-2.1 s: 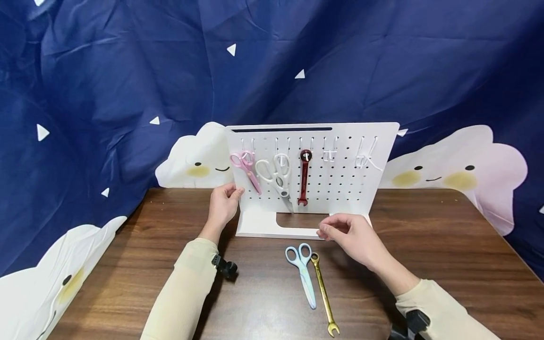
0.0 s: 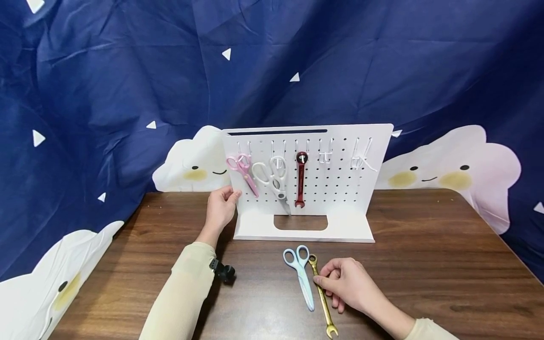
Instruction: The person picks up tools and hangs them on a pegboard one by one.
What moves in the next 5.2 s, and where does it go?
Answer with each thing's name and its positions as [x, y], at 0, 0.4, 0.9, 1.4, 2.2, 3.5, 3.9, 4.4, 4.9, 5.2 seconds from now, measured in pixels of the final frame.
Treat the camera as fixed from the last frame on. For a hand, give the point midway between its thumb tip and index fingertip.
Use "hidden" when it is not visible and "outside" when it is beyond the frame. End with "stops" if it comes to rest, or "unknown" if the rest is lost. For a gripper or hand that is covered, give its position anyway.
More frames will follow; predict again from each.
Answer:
gold wrench: [322, 296] [324, 293] [330, 293] [333, 283] [334, 260] [336, 210] [334, 200] [330, 194] [328, 190] [327, 186]
right hand: [322, 279] [324, 281] [327, 281] [328, 273] [335, 252] [340, 203] [338, 192] [335, 187] [332, 184] [331, 180]

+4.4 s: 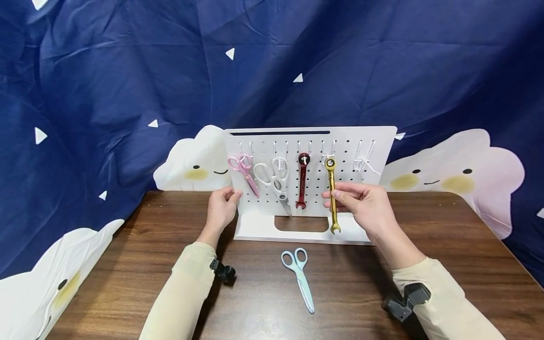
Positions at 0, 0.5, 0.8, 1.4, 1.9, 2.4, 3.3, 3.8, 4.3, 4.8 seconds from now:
gold wrench: [332, 195] [330, 192] [329, 188] [327, 181] stops
right hand: [337, 189] [334, 186] [333, 182] [332, 178] [335, 189] [338, 210] [323, 250] [315, 263] [307, 277] [310, 282]

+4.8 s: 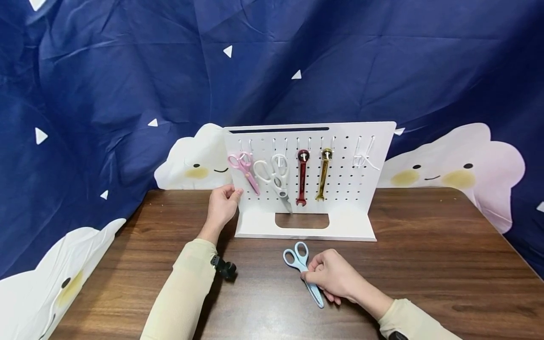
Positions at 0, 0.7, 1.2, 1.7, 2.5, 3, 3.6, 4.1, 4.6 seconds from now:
light blue scissors: [304, 271] [313, 259] [321, 244] [335, 230] [361, 207] [371, 199] [365, 190] [360, 181] [357, 177]
right hand: [311, 279] [315, 265] [326, 250] [343, 234] [369, 212] [379, 203] [373, 197] [369, 188] [366, 184]

